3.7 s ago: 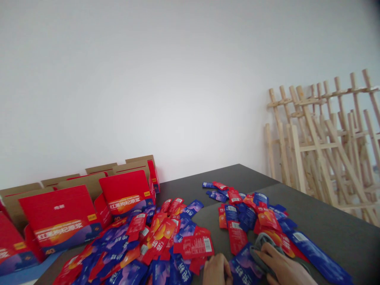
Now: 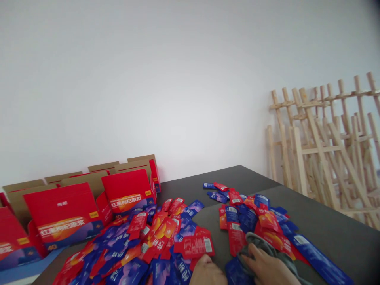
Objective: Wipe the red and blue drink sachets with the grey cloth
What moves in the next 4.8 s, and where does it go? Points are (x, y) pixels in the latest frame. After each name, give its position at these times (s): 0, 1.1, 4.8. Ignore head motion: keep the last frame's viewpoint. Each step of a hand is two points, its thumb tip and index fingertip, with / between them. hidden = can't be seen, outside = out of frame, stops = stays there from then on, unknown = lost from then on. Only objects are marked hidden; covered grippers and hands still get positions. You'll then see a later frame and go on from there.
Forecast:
blue drink sachet: (237, 271) (187, 232) (184, 237)
red drink sachet: (236, 237) (236, 237) (229, 274)
left hand: (224, 282)/outside (179, 236)/(177, 223) outside
right hand: (261, 275)/(242, 259) (269, 268)/(251, 250) unknown

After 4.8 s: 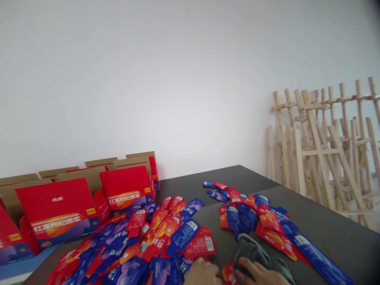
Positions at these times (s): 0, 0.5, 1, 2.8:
grey cloth: hidden (256, 246) (257, 253) (273, 256)
red drink sachet: (230, 273) (236, 273) (231, 272) (246, 273)

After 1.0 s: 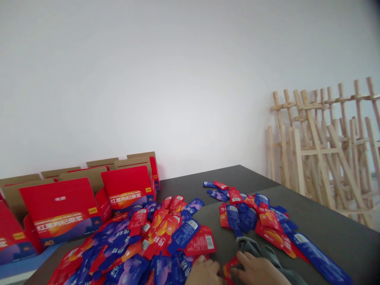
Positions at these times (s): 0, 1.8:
grey cloth: (256, 252) (272, 254)
red drink sachet: (231, 271) (246, 271)
right hand: (245, 279)/(235, 274) (288, 275)/(261, 255)

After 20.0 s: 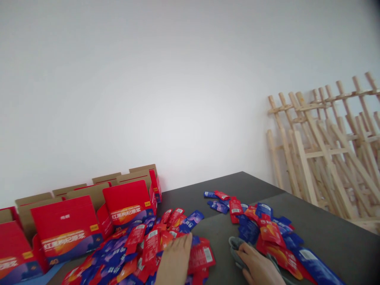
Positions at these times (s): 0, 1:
blue drink sachet: (191, 241) (170, 254)
left hand: (180, 253)/(192, 238) (230, 216)/(222, 205)
right hand: (250, 275)/(234, 256) (253, 280)/(235, 265)

